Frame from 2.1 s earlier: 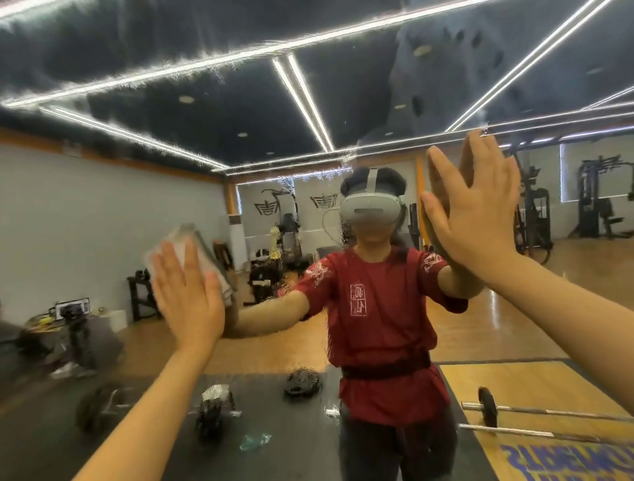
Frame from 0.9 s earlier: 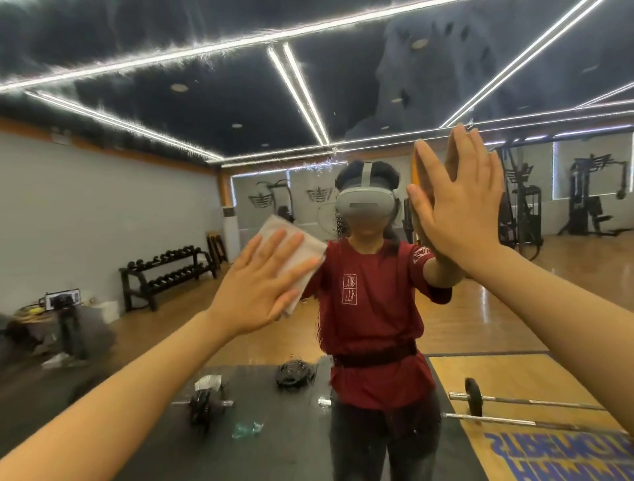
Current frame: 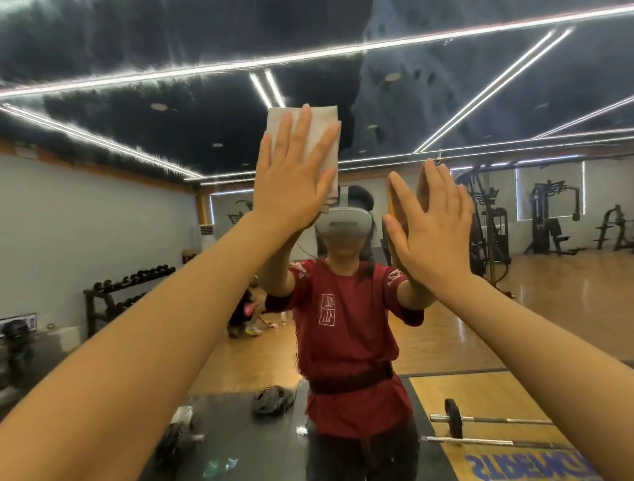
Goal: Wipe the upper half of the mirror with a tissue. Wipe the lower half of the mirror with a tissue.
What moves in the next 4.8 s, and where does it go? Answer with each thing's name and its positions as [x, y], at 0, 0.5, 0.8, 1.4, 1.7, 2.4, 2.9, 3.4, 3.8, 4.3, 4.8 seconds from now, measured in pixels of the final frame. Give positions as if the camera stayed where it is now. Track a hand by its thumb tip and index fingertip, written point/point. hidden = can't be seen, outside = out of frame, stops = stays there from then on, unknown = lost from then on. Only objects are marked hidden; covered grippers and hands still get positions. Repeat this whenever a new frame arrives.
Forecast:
folded white tissue: [302, 154] [315, 182] [311, 280] [290, 321] [227, 321] [212, 366] [204, 380] [266, 360] [251, 394] [305, 396] [328, 381]
left hand: [331, 169]/[330, 124] [338, 200]/[339, 157] [331, 294]/[338, 254] [312, 331]/[310, 291] [252, 320]/[232, 284] [241, 365]/[223, 328] [230, 387]/[219, 346] [279, 382]/[291, 342] [268, 413]/[278, 374] [311, 421]/[331, 389] [337, 411]/[355, 373]
right hand: [390, 209]/[401, 170] [402, 236]/[410, 197] [393, 277]/[400, 239] [377, 294]/[382, 257] [360, 334]/[359, 293] [354, 346]/[355, 308] [343, 384]/[343, 344] [348, 418]/[358, 372] [351, 422]/[359, 377] [370, 437]/[382, 388] [389, 440]/[403, 395]

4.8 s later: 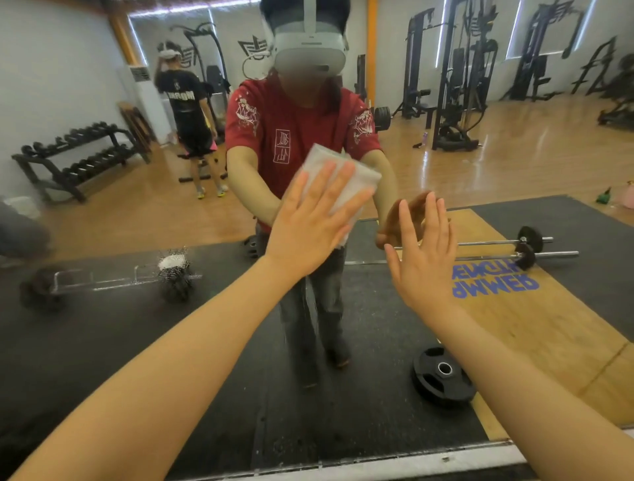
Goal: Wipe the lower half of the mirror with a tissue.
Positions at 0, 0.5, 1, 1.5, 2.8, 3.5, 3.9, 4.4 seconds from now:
folded white tissue: [335, 191] [315, 186] [233, 246] [291, 232] [297, 267] [293, 269] [297, 288] [297, 281]
left hand: [344, 219]/[365, 180] [333, 212]/[349, 171] [260, 258]/[258, 221] [305, 250]/[317, 217] [283, 272]/[304, 249] [208, 280]/[175, 245] stops
right hand: [390, 241]/[408, 202] [392, 243]/[408, 202] [374, 260]/[385, 218] [362, 269]/[374, 227] [338, 295]/[341, 267] [287, 276]/[293, 248] [282, 302]/[275, 273] [282, 298]/[274, 267]

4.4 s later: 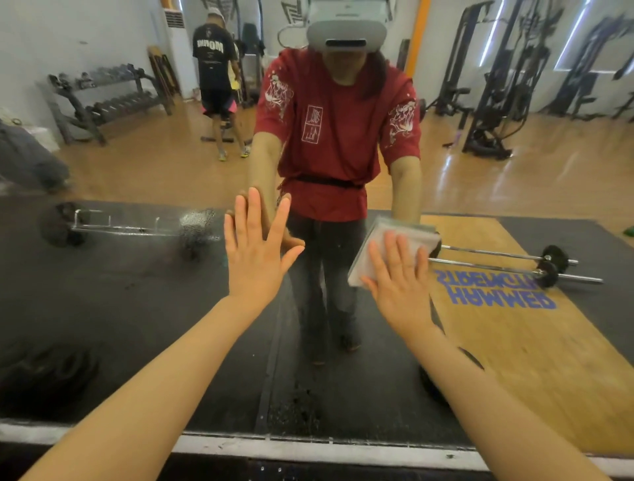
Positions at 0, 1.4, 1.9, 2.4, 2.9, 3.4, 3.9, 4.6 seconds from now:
folded white tissue: [393, 256] [366, 229] [349, 214] [357, 206] [334, 194] [334, 208] [343, 205] [323, 222]
left hand: [300, 242]/[282, 196] [240, 243]/[198, 209] stops
right hand: [367, 271]/[375, 237] [338, 245]/[345, 207] [322, 236]/[322, 191] [325, 222]/[338, 179] [306, 214]/[312, 167] [309, 228]/[308, 185] [315, 224]/[321, 179] [298, 243]/[298, 206]

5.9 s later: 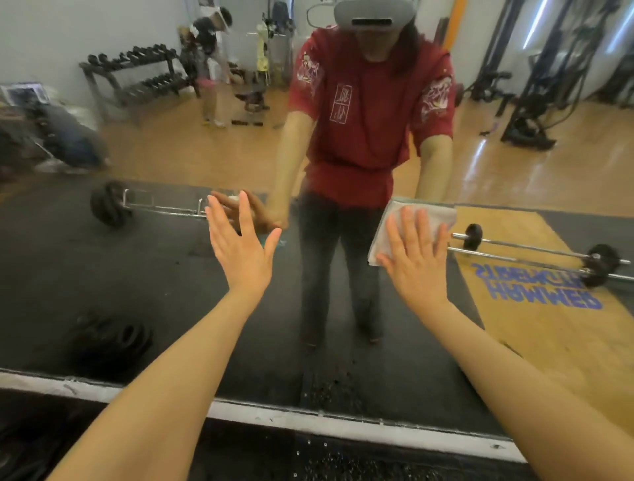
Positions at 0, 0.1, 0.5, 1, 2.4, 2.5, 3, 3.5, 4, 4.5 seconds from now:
folded white tissue: [411, 235] [396, 247] [407, 219] [416, 178] [404, 242] [404, 241] [390, 184] [368, 239] [339, 234] [335, 141]
left hand: [275, 227]/[239, 195] [277, 227]/[240, 193] [279, 227]/[241, 194] [277, 226]/[242, 193] [277, 227]/[245, 194] [277, 226]/[244, 193] [277, 227]/[243, 193] [277, 228]/[241, 193] [269, 231]/[242, 195] [198, 132]/[161, 84]
right hand: [383, 249]/[394, 213] [372, 262]/[375, 228] [374, 233]/[389, 193] [375, 189]/[412, 141] [378, 258]/[381, 222] [380, 258]/[384, 223] [357, 207]/[367, 155] [350, 258]/[344, 226] [325, 252]/[312, 218] [304, 165]/[308, 96]

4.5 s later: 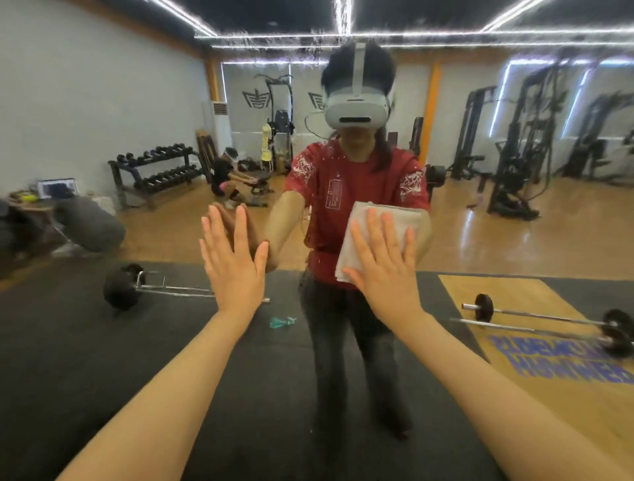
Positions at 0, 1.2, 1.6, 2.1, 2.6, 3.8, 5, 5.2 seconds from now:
folded white tissue: [380, 246] [401, 147] [383, 128] [329, 94] [304, 59] [315, 189] [312, 260] [365, 279]
left hand: [262, 242]/[238, 207] [257, 243]/[239, 209] [232, 184]/[200, 149] [233, 186]/[200, 148] [233, 186]/[201, 149] [230, 184]/[201, 150] [231, 182]/[201, 152] [219, 232]/[196, 196]
right hand: [351, 264]/[360, 215] [361, 156]/[393, 95] [345, 148]/[367, 81] [297, 129]/[299, 52] [265, 101]/[264, 14] [293, 218]/[289, 162] [294, 283]/[287, 240] [343, 297]/[341, 257]

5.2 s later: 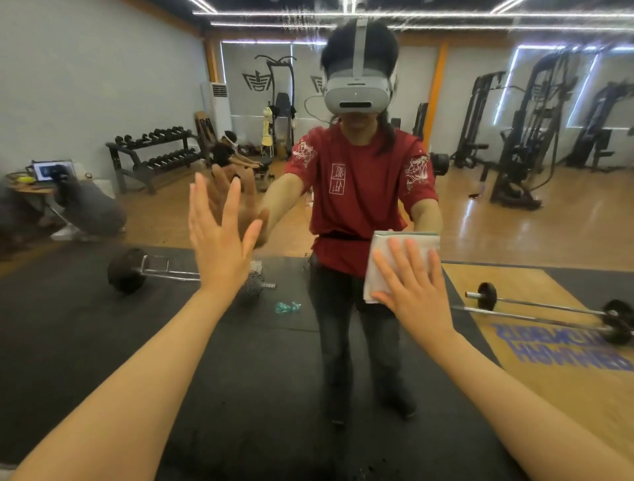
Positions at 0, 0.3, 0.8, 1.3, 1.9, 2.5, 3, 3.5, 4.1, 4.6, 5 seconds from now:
folded white tissue: [402, 268] [331, 264] [323, 272] [351, 246] [405, 301] [420, 321] [402, 322] [327, 293] [341, 295] [299, 288] [317, 297]
left hand: [254, 217]/[232, 179] [249, 259]/[224, 223] [248, 263]/[223, 225] [255, 259]/[223, 225] [257, 256]/[223, 225] [257, 254]/[222, 226] [256, 255]/[219, 227] [254, 260]/[220, 227] [253, 262]/[218, 227] [196, 270]/[171, 234] [191, 270]/[168, 233]
right hand: [376, 285]/[380, 245] [316, 285]/[305, 245] [316, 289]/[299, 255] [324, 266]/[328, 221] [379, 316]/[384, 279] [398, 335]/[395, 303] [382, 339]/[377, 307] [318, 308]/[303, 277] [337, 310]/[317, 281] [287, 304]/[273, 271] [304, 313]/[294, 273]

